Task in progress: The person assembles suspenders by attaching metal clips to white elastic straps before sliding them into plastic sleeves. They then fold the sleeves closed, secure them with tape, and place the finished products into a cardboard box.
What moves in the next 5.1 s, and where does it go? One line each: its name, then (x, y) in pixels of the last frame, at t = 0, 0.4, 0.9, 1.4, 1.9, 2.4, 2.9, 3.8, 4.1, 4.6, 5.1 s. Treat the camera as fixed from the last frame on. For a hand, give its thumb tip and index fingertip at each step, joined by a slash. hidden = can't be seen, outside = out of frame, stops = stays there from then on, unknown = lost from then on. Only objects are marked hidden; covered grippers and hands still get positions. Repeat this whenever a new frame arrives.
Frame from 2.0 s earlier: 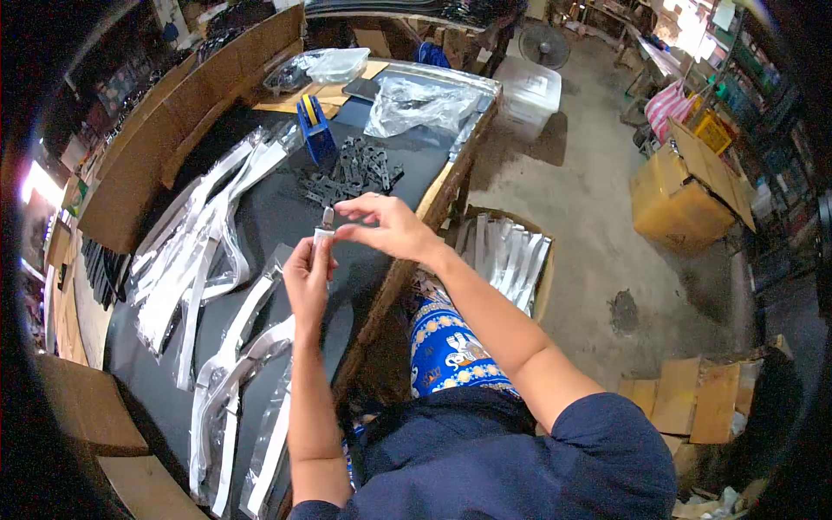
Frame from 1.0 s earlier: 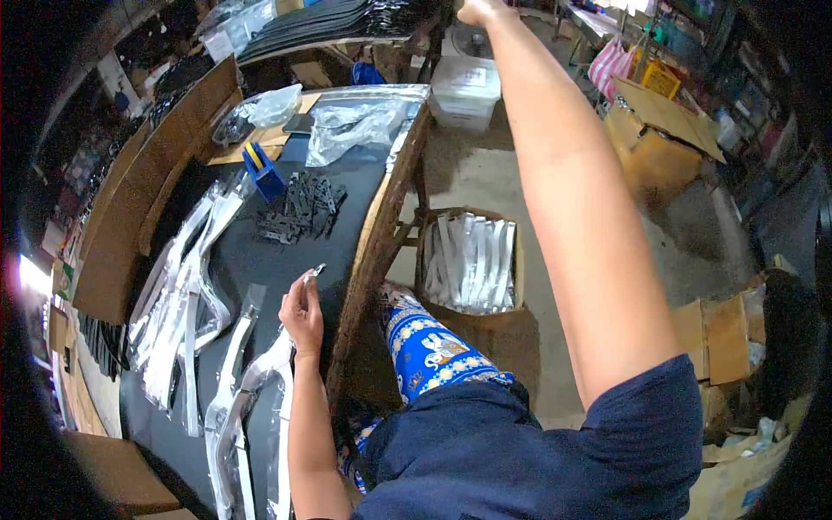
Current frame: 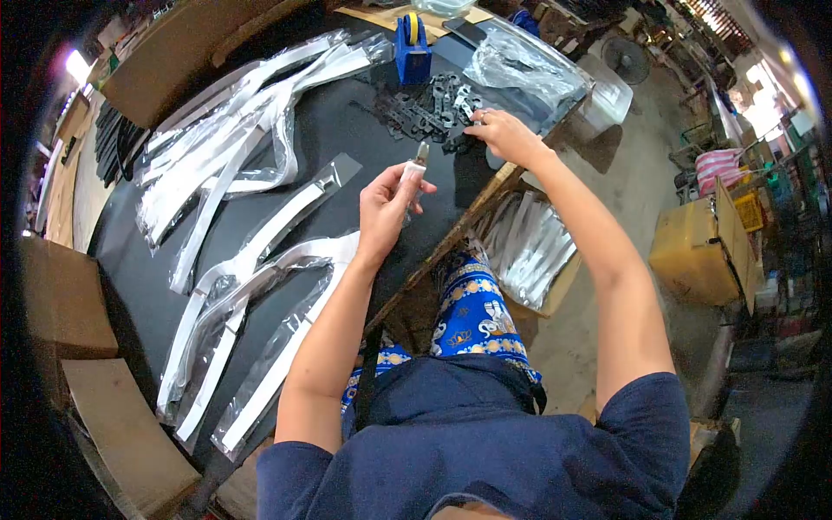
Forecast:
white Y-shaped suspenders in clear sleeve: (341, 250) (339, 251) (341, 250) (344, 251) (347, 250) (347, 248) (352, 249) (414, 251) (379, 254) (353, 250) (369, 249)
black plastic hanger tab: (465, 130) (492, 100) (446, 164) (422, 185) (438, 187) (455, 181) (464, 188) (486, 150) (487, 148) (483, 138) (500, 171)
left hand: (416, 172)/(423, 168) (412, 173)/(416, 165) (416, 174)/(413, 156) (419, 174)/(418, 149) (434, 195)/(441, 168) (443, 202)/(445, 183) (455, 202)/(454, 184) (471, 176)/(473, 177) (470, 162)/(473, 170) (469, 166)/(468, 164) (496, 199)/(480, 186)
right hand: (486, 138)/(466, 129) (515, 101)/(511, 86) (487, 166)/(483, 151) (440, 217)/(428, 208) (443, 210)/(435, 198) (460, 182)/(464, 169) (473, 185)/(476, 173) (487, 192)/(492, 187) (482, 179)/(487, 172) (520, 149)/(509, 146) (519, 151)/(509, 170)

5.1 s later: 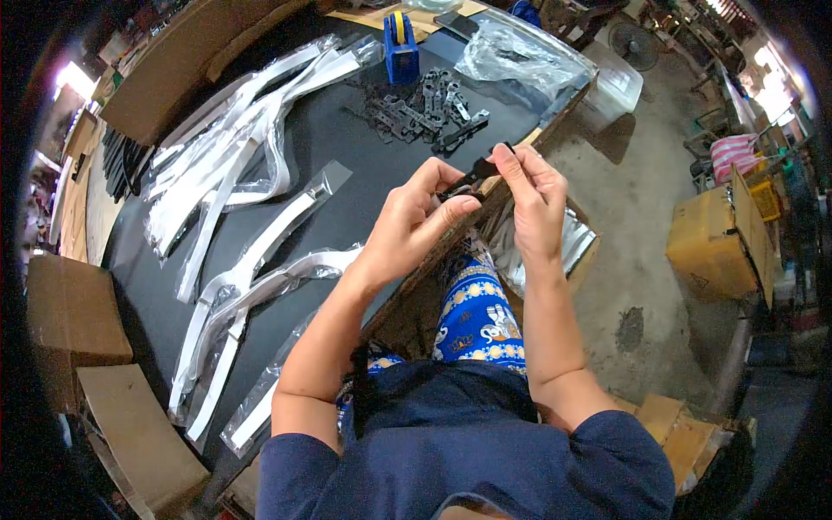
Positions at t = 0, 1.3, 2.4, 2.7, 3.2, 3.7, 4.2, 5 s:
white Y-shaped suspenders in clear sleeve: (345, 261) (350, 259) (392, 280) (396, 284) (399, 277) (342, 260) stops
black plastic hanger tab: (480, 172) (490, 198) (483, 196) (479, 198) (475, 198) (464, 211) (479, 220) (465, 227)
left hand: (474, 203)/(460, 189) (470, 219)/(461, 217) (468, 199)/(461, 219) (462, 193)/(462, 218) (467, 203)/(458, 220) (456, 221)/(443, 216) (459, 232)/(445, 222) (450, 237)/(451, 219)
right hand: (499, 149)/(491, 170) (478, 227)/(483, 196) (502, 175)/(488, 198) (493, 175)/(501, 210) (489, 179)/(501, 211) (471, 218)/(464, 198) (470, 230)/(467, 212) (474, 226)/(473, 221)

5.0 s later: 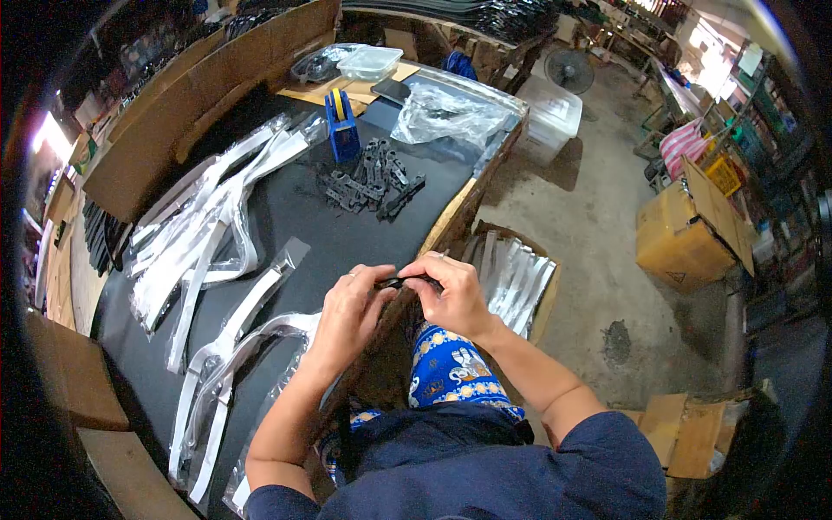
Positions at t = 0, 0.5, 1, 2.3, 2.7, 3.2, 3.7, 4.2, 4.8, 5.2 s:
white Y-shaped suspenders in clear sleeve: (306, 324) (309, 323) (306, 320) (280, 318) (283, 314) (289, 318) (284, 323) stops
black plastic hanger tab: (403, 282) (396, 283) (393, 287) (369, 290) (373, 297) (371, 303) (369, 296) (361, 303) (361, 308) (369, 314)
left hand: (392, 293)/(390, 277) (380, 294)/(385, 278) (375, 296)/(384, 283) (359, 302)/(365, 282) (360, 310)/(363, 295) (361, 313)/(366, 300) (356, 311)/(356, 294) (359, 320)/(347, 303) (355, 319)/(350, 305) (357, 326)/(357, 312)
right hand: (412, 280)/(408, 275) (407, 285)/(401, 274) (407, 289)/(401, 280) (384, 290)/(385, 285) (385, 296)/(380, 285) (389, 304)/(379, 300) (385, 293)/(380, 283) (381, 295)/(375, 293) (384, 301)/(380, 302) (384, 313)/(379, 312)

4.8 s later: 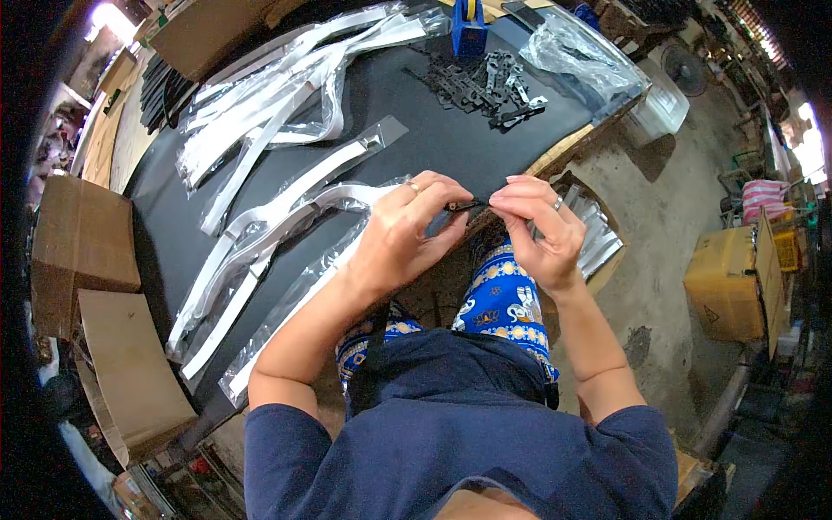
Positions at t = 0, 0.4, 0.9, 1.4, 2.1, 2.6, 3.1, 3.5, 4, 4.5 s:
white Y-shaped suspenders in clear sleeve: (369, 198) (369, 199) (385, 192) (369, 191) (334, 196) (376, 215) (369, 217) (376, 199) outside outside
black plastic hanger tab: (473, 204) (481, 212) (486, 220) (477, 202) (504, 135) (512, 112) (491, 104) (583, 53) hidden hidden
left hand: (459, 215)/(464, 196) (461, 222)/(472, 206) (469, 236)/(480, 221) (466, 218)/(470, 191) (481, 171)/(466, 163) (512, 124)/(497, 128) (546, 77)/(522, 83) (597, 21)/(559, 21) (464, 67)/(478, 70) outside
right hand: (500, 205)/(500, 203) (495, 218)/(497, 214) (507, 231)/(498, 224) (493, 205)/(498, 193) (518, 126)/(502, 126) (535, 109)/(541, 86) (474, 156)/(506, 100) (406, 156)/(378, 160) unknown

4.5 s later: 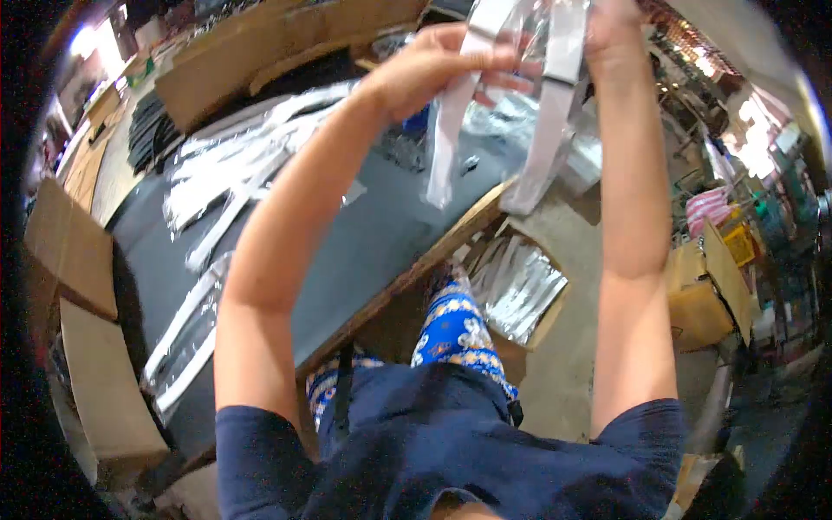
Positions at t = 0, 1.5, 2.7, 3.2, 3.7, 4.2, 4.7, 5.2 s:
white Y-shaped suspenders in clear sleeve: (520, 45) (528, 166) (515, 266) (493, 275) (503, 261) stops
left hand: (509, 57)/(522, 54) (556, 102)/(540, 96) (472, 219)/(482, 202) (465, 218)/(475, 204) (468, 218)/(478, 204) (461, 219)/(472, 204) stops
right hand: outside (521, 177)/(512, 148) (511, 261)/(510, 264) (491, 268)/(494, 268) (511, 258)/(525, 246) (490, 263)/(497, 248) (515, 271)/(526, 254) (522, 287)/(530, 279)

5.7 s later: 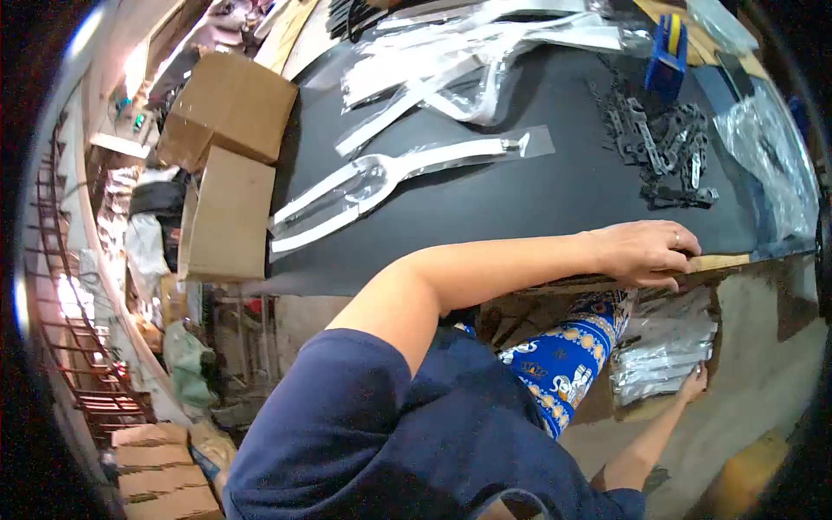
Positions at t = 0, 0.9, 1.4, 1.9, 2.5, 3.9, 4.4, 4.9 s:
white Y-shaped suspenders in clear sleeve: (394, 168) (378, 181) (408, 202) (467, 187) (431, 209) (369, 202) (328, 211) (379, 202)
left hand: (672, 286)/(689, 272) (502, 162)/(494, 156) (574, 174)/(576, 154) (342, 168)/(344, 155) (293, 197)/(294, 197) (280, 191)/(287, 181) (267, 187)/(283, 184) (292, 189)/(294, 190)
right hand: (697, 366)/(703, 360) (686, 291)/(694, 268) (582, 152)/(577, 147) (621, 157)/(611, 163) (351, 191)/(348, 171) (328, 191)/(328, 180) stops

